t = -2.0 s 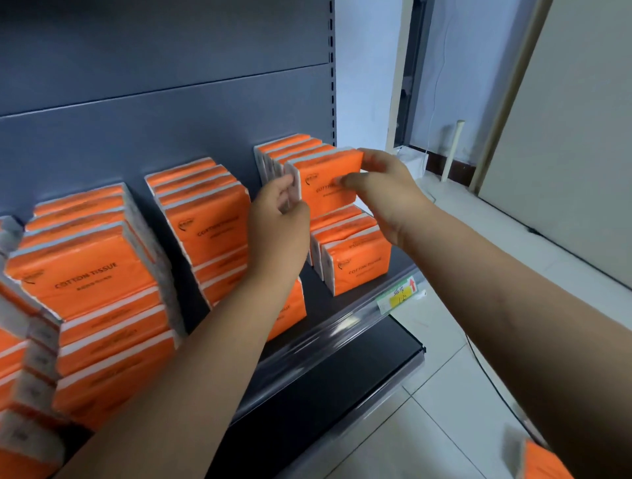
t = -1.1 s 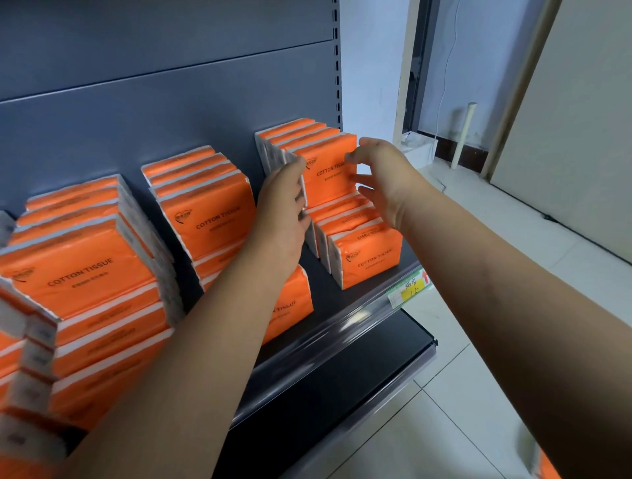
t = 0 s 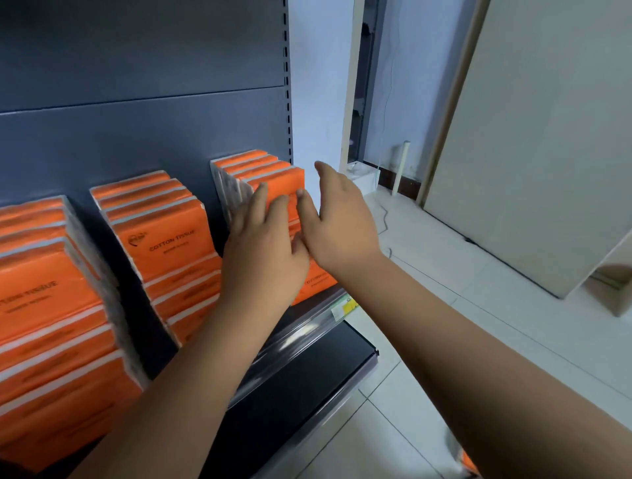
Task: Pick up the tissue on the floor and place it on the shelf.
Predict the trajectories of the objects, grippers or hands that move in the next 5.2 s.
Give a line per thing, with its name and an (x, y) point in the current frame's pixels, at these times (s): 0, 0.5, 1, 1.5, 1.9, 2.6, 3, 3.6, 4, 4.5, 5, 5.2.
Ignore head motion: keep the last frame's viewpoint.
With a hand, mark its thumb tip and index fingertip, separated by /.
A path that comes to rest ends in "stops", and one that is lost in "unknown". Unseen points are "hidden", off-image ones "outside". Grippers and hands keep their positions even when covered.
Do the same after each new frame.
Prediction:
orange tissue pack: hidden hidden hidden (490, 461) (490, 461) (490, 461) (478, 457) (408, 403) (394, 352) (289, 295) (215, 232) (217, 229)
orange tissue pack: hidden hidden hidden (500, 418) (500, 418) (500, 418) (491, 407) (448, 379) (476, 327) (377, 286) (279, 177) (283, 196)
left hand: (296, 236)/(284, 204) (388, 278)/(361, 237) (560, 373)/(515, 305) (615, 468)/(554, 397) outside/(551, 427) (494, 446)/(474, 434) (487, 463)/(459, 455) (404, 396)/(398, 384) (396, 335)/(389, 304) (291, 284)/(307, 238) (212, 224)/(220, 173) (208, 212)/(214, 170)
right hand: (304, 190)/(318, 167) (411, 257)/(444, 225) (610, 350)/(631, 316) outside outside (516, 440)/(524, 454) (480, 416)/(490, 426) (453, 397)/(469, 392) (492, 363)/(510, 335) (385, 312)/(386, 276) (300, 204)/(296, 179) (316, 209)/(296, 176)

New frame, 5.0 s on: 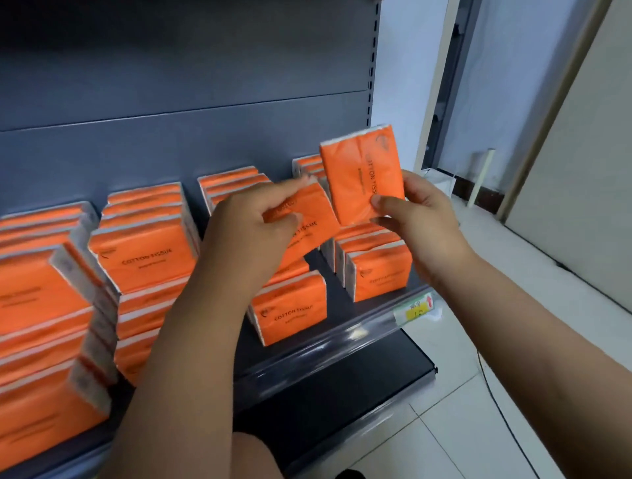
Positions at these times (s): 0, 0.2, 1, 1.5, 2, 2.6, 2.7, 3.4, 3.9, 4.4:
orange tissue pack: (302, 219) (302, 219) (310, 228) (285, 228) (273, 230) (253, 233) (255, 236) (261, 235) (261, 234) (275, 229)
orange tissue pack: (362, 175) (362, 194) (363, 208) stops
left hand: (299, 213)/(312, 168) (294, 203)/(305, 166) (305, 207)/(301, 177) (271, 207)/(271, 176) (252, 233)/(260, 184) (231, 224)/(217, 206) (234, 229)/(220, 211) (239, 233)/(235, 213) (239, 242)/(233, 220) (264, 218)/(245, 190)
right hand: (377, 203)/(376, 179) (391, 210)/(375, 177) (386, 213)/(373, 181) (314, 213)/(306, 199) (289, 226)/(314, 214) (281, 221)/(278, 220) (282, 226)/(277, 219) (289, 239)/(287, 215) (289, 248)/(286, 232) (303, 242)/(315, 248)

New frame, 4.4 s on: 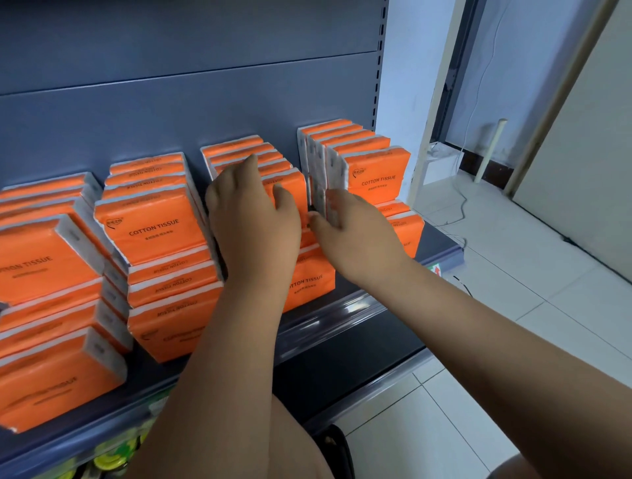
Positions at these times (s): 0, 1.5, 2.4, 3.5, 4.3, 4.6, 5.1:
orange tissue pack: hidden outside outside outside (411, 276) (239, 226) outside
orange tissue pack with barcode label: hidden outside outside outside (452, 257) (352, 239) (161, 238)
left hand: (272, 186)/(251, 157) outside/(622, 360) (613, 452)/outside (609, 376)/(631, 382) (358, 254)/(349, 218) (234, 229)/(226, 192) outside
right hand: (312, 211)/(324, 217) outside outside outside (468, 269)/(460, 240) (370, 253)/(368, 222) (215, 243)/(182, 209)

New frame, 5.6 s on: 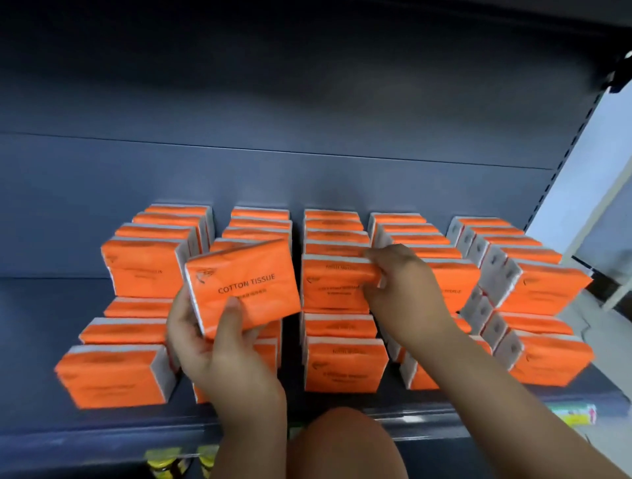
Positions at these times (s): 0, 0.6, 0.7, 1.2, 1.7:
orange tissue pack: (244, 286) (260, 284) (252, 283) (242, 281) (245, 281)
left hand: (230, 306)/(196, 281) (235, 306)/(212, 273) (230, 305)/(207, 273) (218, 298)/(199, 267) (218, 287)/(209, 268)
right hand: (378, 292)/(362, 262) (313, 301)/(301, 299) (297, 300)/(292, 299) (257, 303)/(254, 276) (252, 311)/(256, 274)

